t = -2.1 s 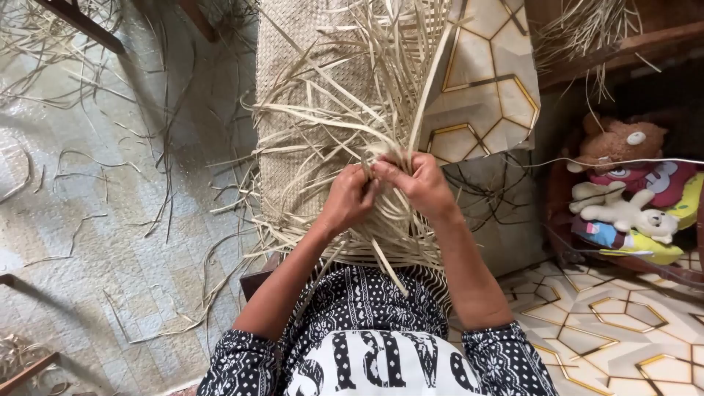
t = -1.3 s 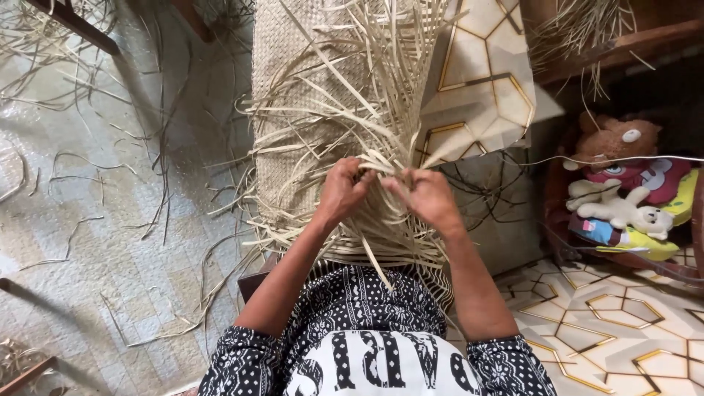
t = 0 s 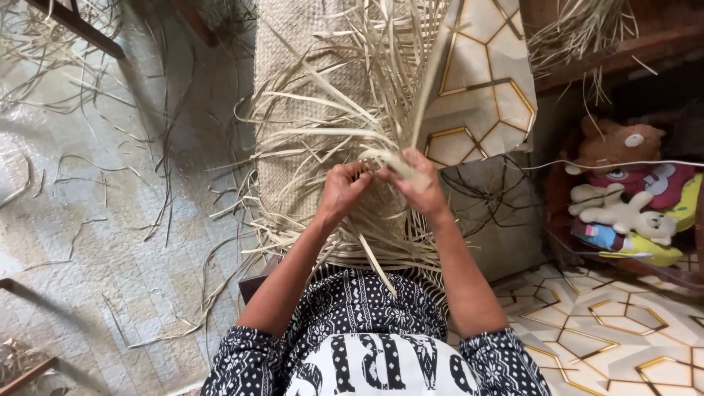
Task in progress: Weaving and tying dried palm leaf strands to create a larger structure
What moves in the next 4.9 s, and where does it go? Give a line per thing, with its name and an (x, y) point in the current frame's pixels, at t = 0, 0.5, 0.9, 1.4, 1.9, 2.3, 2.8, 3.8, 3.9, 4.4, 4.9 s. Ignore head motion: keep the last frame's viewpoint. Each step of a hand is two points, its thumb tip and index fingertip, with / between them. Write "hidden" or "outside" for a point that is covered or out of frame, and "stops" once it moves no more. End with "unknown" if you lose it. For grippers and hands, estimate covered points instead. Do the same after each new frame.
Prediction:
left hand: (373, 178)/(372, 186) (377, 179)/(373, 190) (382, 180)/(374, 182) (378, 180)/(379, 187) (376, 176)/(370, 183) (380, 173)/(375, 176) (383, 177)/(377, 182) (382, 170)/(381, 169) (381, 169)/(377, 173) (380, 164)/(374, 166) (383, 173)/(379, 178)
right hand: (369, 175)/(380, 169) (398, 184)/(402, 184) (393, 188)/(413, 216) (379, 166)/(391, 168) (379, 181)/(388, 176) (384, 187)/(403, 191) (374, 158)/(383, 151) (386, 164)/(389, 166) (378, 159)/(380, 158) (386, 154)/(389, 151) (388, 154)/(386, 150)

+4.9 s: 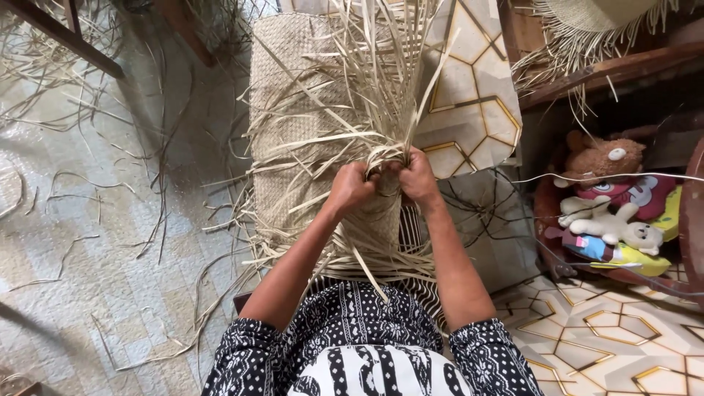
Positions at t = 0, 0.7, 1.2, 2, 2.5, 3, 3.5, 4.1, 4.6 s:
left hand: (379, 184)/(374, 189) (387, 190)/(384, 184) (380, 187)/(379, 180) (331, 99)/(334, 98) (122, 69)/(120, 67) (276, 156)/(289, 149) (401, 227)/(398, 205) (411, 243)/(405, 227) (417, 247)/(406, 237)
right hand: (383, 165)/(381, 161) (451, 184)/(557, 153) (369, 249)/(385, 187) (402, 250)/(402, 248) (409, 252)/(409, 246) (413, 256)/(411, 247) (480, 269)/(493, 285) (414, 172)/(420, 168) (372, 171)/(368, 174)

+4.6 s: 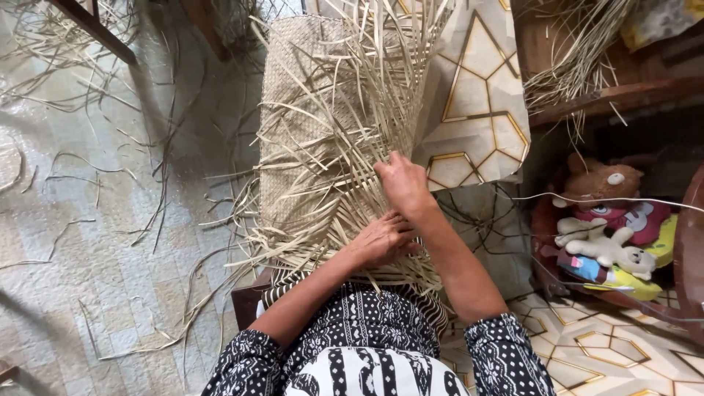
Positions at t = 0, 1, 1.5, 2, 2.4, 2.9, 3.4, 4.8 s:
left hand: (427, 252)/(416, 241) (385, 169)/(389, 178) (360, 196)/(358, 206) (237, 194)/(243, 194) (354, 194)/(342, 201) (347, 198)/(356, 197) (340, 198)/(348, 195) (352, 202)/(352, 205)
right hand: (384, 175)/(380, 178) (366, 199)/(365, 200) (382, 201)/(401, 207) (394, 203)/(403, 206) (396, 191)/(398, 191) (350, 183)/(348, 178) (358, 181)/(353, 183) (357, 213)/(358, 207)

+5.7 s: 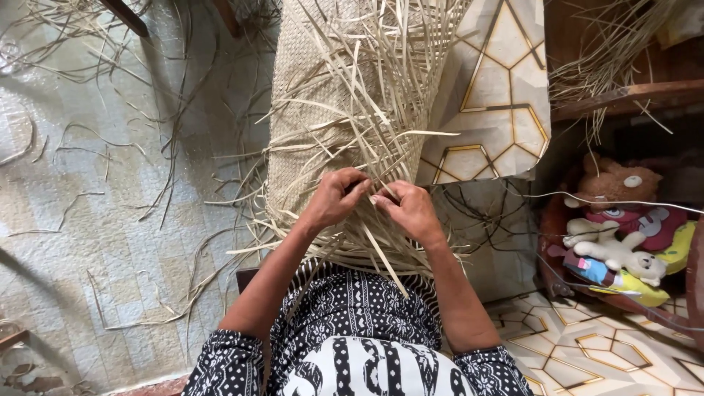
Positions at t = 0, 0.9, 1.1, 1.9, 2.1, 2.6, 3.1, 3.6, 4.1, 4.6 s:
left hand: (367, 189)/(368, 189) (359, 188)/(363, 187) (365, 184)/(367, 185) (367, 186)/(366, 185) (364, 185)/(368, 186) (379, 187)/(378, 191) (385, 190)/(379, 192) (381, 184)/(376, 191) (383, 179)/(380, 184) (390, 185)/(380, 188)
right hand: (375, 200)/(378, 200) (369, 194)/(372, 191) (378, 197)/(390, 204) (370, 169)/(375, 164) (371, 180)/(382, 177) (386, 196)/(394, 195) (387, 171)/(394, 169) (385, 198)/(394, 197) (388, 192)/(395, 189) (385, 170)/(392, 165)

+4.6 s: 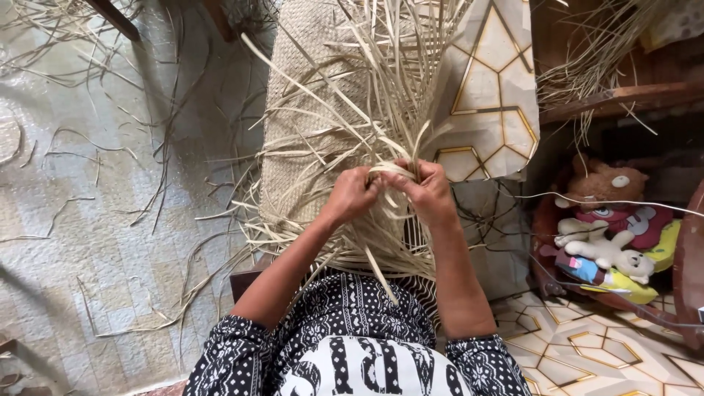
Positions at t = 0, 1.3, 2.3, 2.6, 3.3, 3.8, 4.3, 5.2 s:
left hand: (384, 189)/(374, 192) (380, 183)/(376, 187) (384, 177)/(380, 181) (387, 175)/(383, 180) (382, 178)/(381, 186) (382, 172)/(379, 174) (391, 171)/(380, 179) (390, 183)/(390, 183)
right hand: (379, 175)/(385, 170) (384, 178)/(386, 177) (389, 181)/(401, 189) (392, 181)/(394, 180) (382, 170)/(392, 164) (389, 176)/(403, 196) (375, 161)/(380, 160) (400, 182)/(405, 177)

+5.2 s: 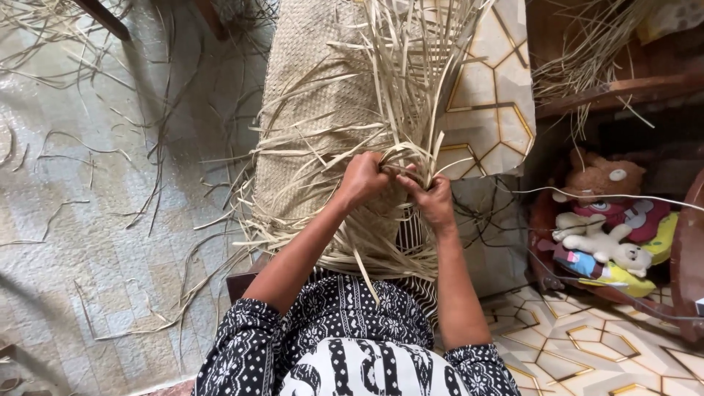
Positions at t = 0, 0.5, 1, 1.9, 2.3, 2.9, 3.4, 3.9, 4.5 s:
left hand: (385, 180)/(386, 180) (392, 178)/(388, 177) (384, 166)/(388, 163) outside (417, 223)/(417, 204) (415, 250)/(411, 231) (415, 234)/(413, 225) (398, 165)/(397, 177) (379, 177)/(382, 185)
right hand: (394, 180)/(400, 174) (381, 253)/(394, 217) (397, 237)/(402, 217) (410, 254)/(406, 248) (416, 254)/(413, 245) (432, 214)/(426, 199) (392, 164)/(387, 164) (381, 202)/(378, 199) (400, 144)/(408, 153)

